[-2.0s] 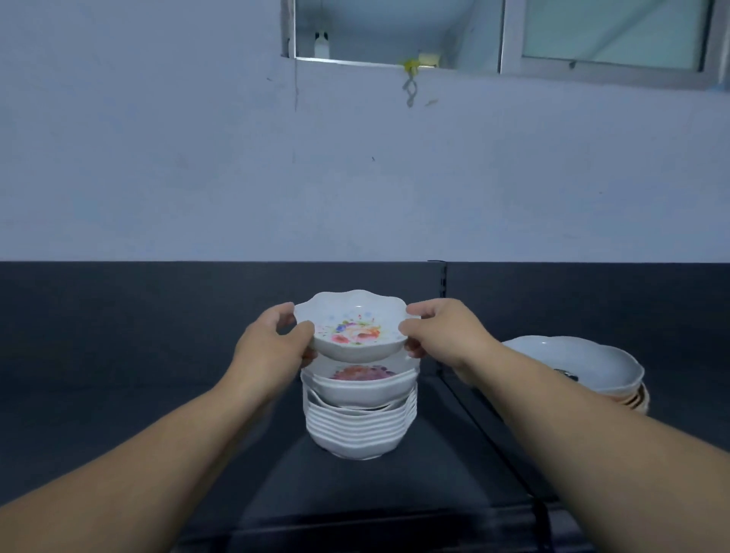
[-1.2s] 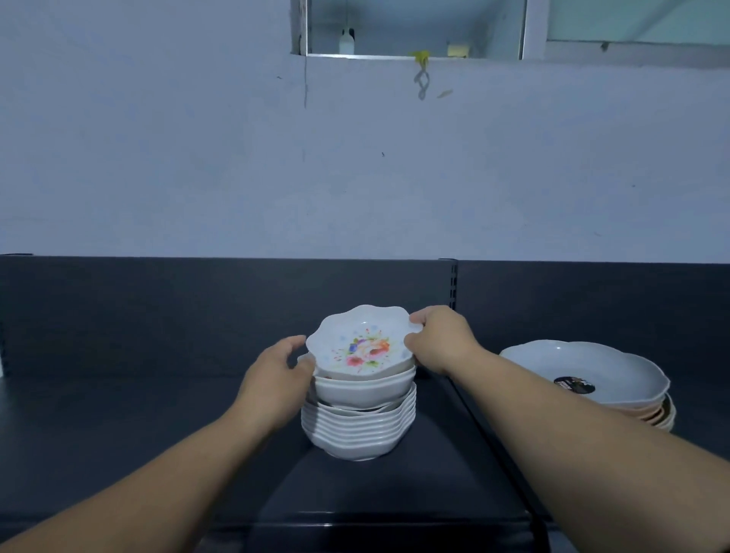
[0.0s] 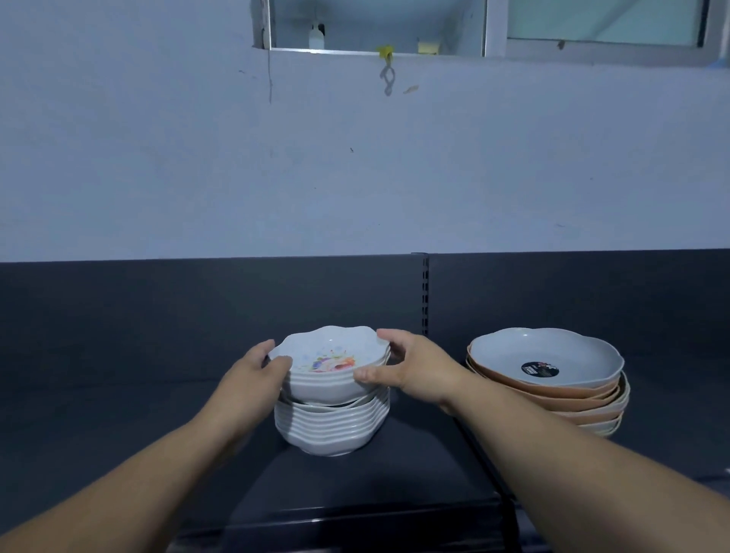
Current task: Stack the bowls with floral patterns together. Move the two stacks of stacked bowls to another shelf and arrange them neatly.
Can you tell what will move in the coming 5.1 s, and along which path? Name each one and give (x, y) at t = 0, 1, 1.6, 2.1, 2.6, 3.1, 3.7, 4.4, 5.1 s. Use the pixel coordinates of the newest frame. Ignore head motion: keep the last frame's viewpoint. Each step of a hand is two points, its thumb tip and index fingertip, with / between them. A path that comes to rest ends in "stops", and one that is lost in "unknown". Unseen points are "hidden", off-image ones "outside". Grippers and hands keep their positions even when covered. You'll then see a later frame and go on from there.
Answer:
left hand: (286, 354)/(276, 333) (290, 339)/(279, 326) (302, 351)/(278, 336) (298, 344)/(281, 333) (290, 351)/(278, 341) (288, 343)/(278, 346) (314, 357)/(286, 342) (329, 358)/(315, 334) (507, 350)/(487, 328)
right hand: (348, 382)/(366, 342) (353, 348)/(379, 327) (358, 334)/(380, 327) (352, 346)/(383, 331) (362, 347)/(382, 340) (364, 322)/(364, 340) (352, 347)/(373, 339) (374, 346)/(390, 337) (599, 309)/(599, 303)

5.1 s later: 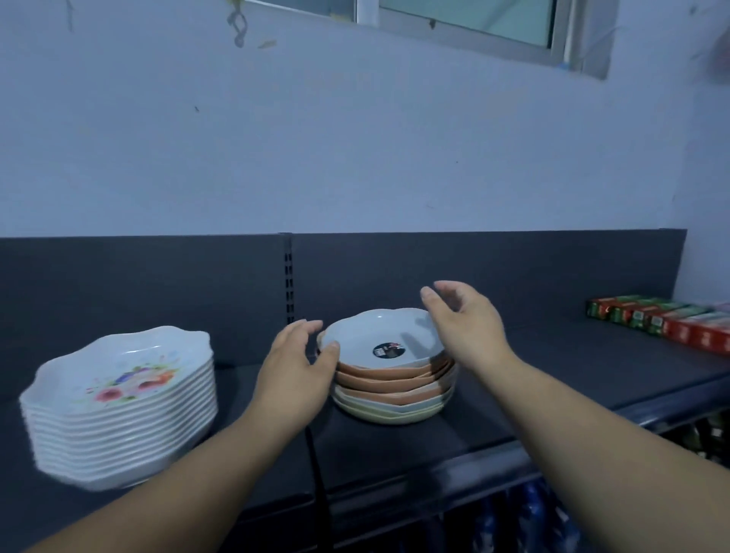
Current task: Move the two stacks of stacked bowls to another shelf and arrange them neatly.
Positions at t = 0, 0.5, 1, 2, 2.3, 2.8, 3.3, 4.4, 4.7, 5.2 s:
stack of pastel bowls: (390, 365) (398, 365) (393, 365) (395, 364) (397, 363) (392, 365) (405, 363) stops
left hand: (333, 335)/(322, 312) (343, 323)/(343, 334) (342, 317)/(318, 321) (347, 319)/(334, 336) (353, 313)/(342, 333) (352, 314)/(333, 339) (414, 389)/(343, 320) (404, 391)/(350, 327) (402, 393)/(347, 325) (378, 333)/(321, 322)
right hand: (425, 288)/(432, 282) (447, 328)/(440, 337) (444, 328)/(429, 320) (439, 307)/(425, 313) (443, 306)/(425, 319) (440, 303)/(431, 315) (433, 375)/(439, 306) (440, 351)/(432, 320) (420, 360)/(430, 331) (434, 327)/(440, 308)

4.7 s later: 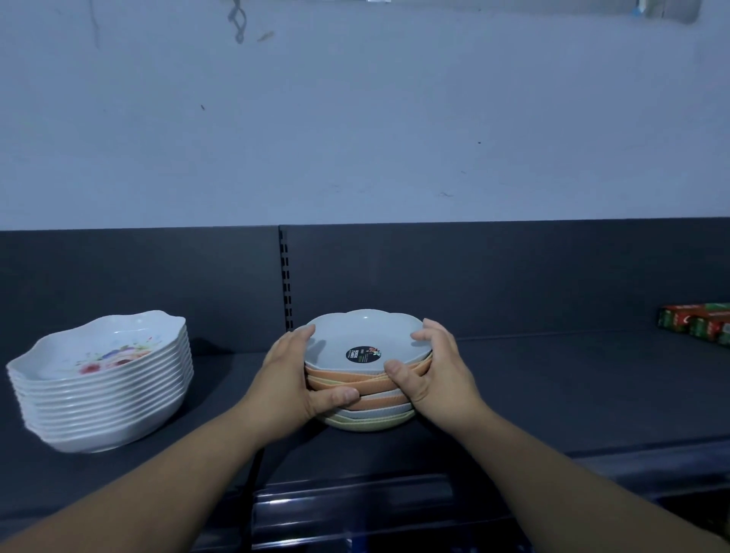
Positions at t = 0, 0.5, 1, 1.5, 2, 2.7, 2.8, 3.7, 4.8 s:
left hand: (356, 396)/(316, 318) (331, 328)/(295, 314) (327, 317)/(297, 319) (331, 327)/(297, 311) (307, 310)/(283, 304) (310, 305)/(312, 321) (309, 305)/(317, 325) (362, 358)/(330, 309) (329, 387)/(323, 321)
right hand: (378, 362)/(409, 331) (402, 326)/(428, 306) (421, 308)/(427, 299) (400, 341)/(416, 332) (427, 310)/(433, 308) (419, 298)/(419, 310) (418, 298)/(421, 311) (416, 291)/(423, 298) (409, 305)/(420, 305)

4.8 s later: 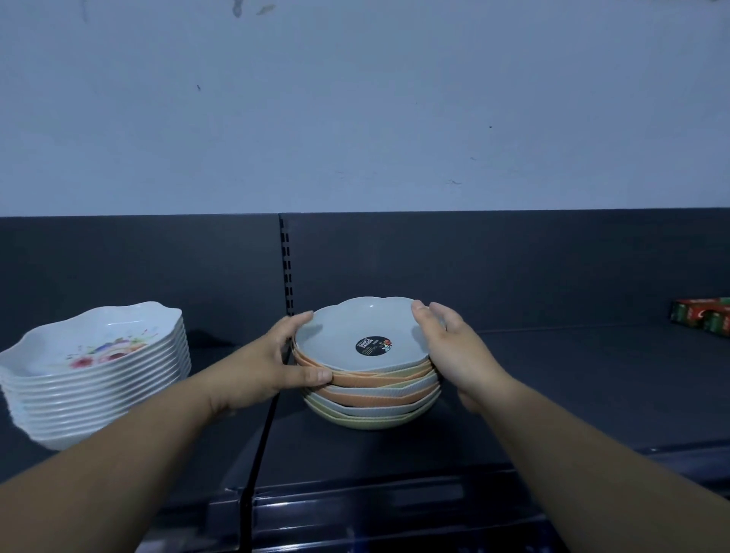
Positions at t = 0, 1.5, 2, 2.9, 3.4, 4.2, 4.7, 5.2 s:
left hand: (334, 386)/(326, 314) (324, 291)/(334, 321) (327, 296)/(338, 330) (331, 286)/(340, 326) (299, 323)/(312, 315) (334, 297)/(323, 309) (309, 313)/(305, 299) (342, 333)/(309, 310)
right hand: (418, 299)/(429, 298) (418, 299)/(411, 335) (420, 298)/(415, 320) (405, 290)/(410, 308) (418, 314)/(422, 304) (397, 294)/(409, 314) (409, 308)/(428, 310) (409, 327)/(433, 310)

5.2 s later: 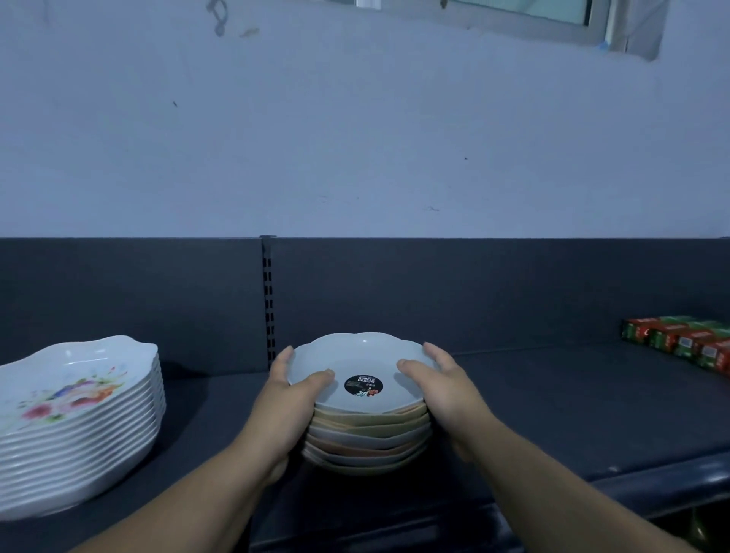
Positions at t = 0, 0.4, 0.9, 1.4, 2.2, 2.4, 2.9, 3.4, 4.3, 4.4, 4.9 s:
stack of pastel bowls: (364, 399) (390, 386) (412, 478) hidden hidden hidden hidden hidden hidden hidden hidden
left hand: (338, 369)/(298, 341) (360, 365)/(304, 333) (373, 475)/(243, 431) unknown
right hand: (402, 359)/(422, 339) (425, 338)/(429, 312) (419, 380)/(400, 339) unknown

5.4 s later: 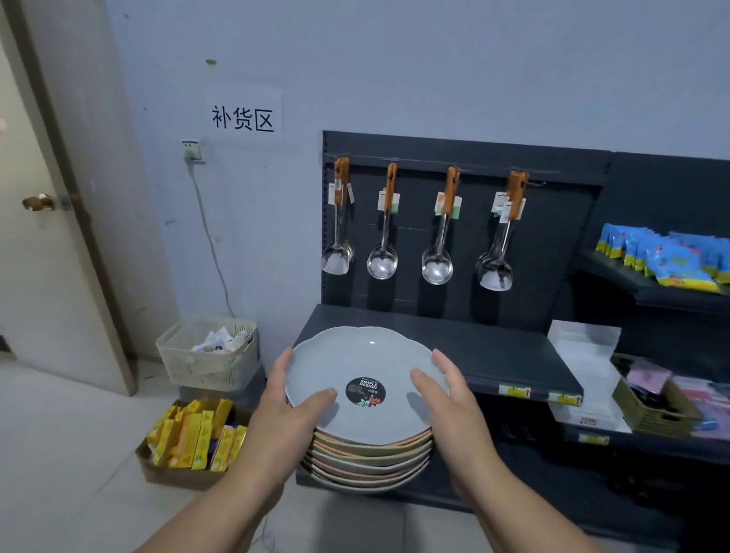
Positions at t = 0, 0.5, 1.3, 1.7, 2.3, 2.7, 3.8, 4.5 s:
stack of pastel bowls: (365, 404) (412, 333) (449, 334) (440, 342) (437, 343) (446, 342) (446, 342) hidden
left hand: (329, 388)/(295, 344) (405, 309)/(379, 285) (439, 309)/(425, 292) (429, 320)/(414, 306) (425, 323)/(412, 308) (436, 308)/(427, 293) (720, 398)/outside unknown
right hand: (414, 369)/(428, 341) (449, 302)/(459, 290) (473, 308)/(479, 301) (462, 317)/(467, 310) (452, 324)/(463, 314) (455, 308)/(469, 301) outside unknown

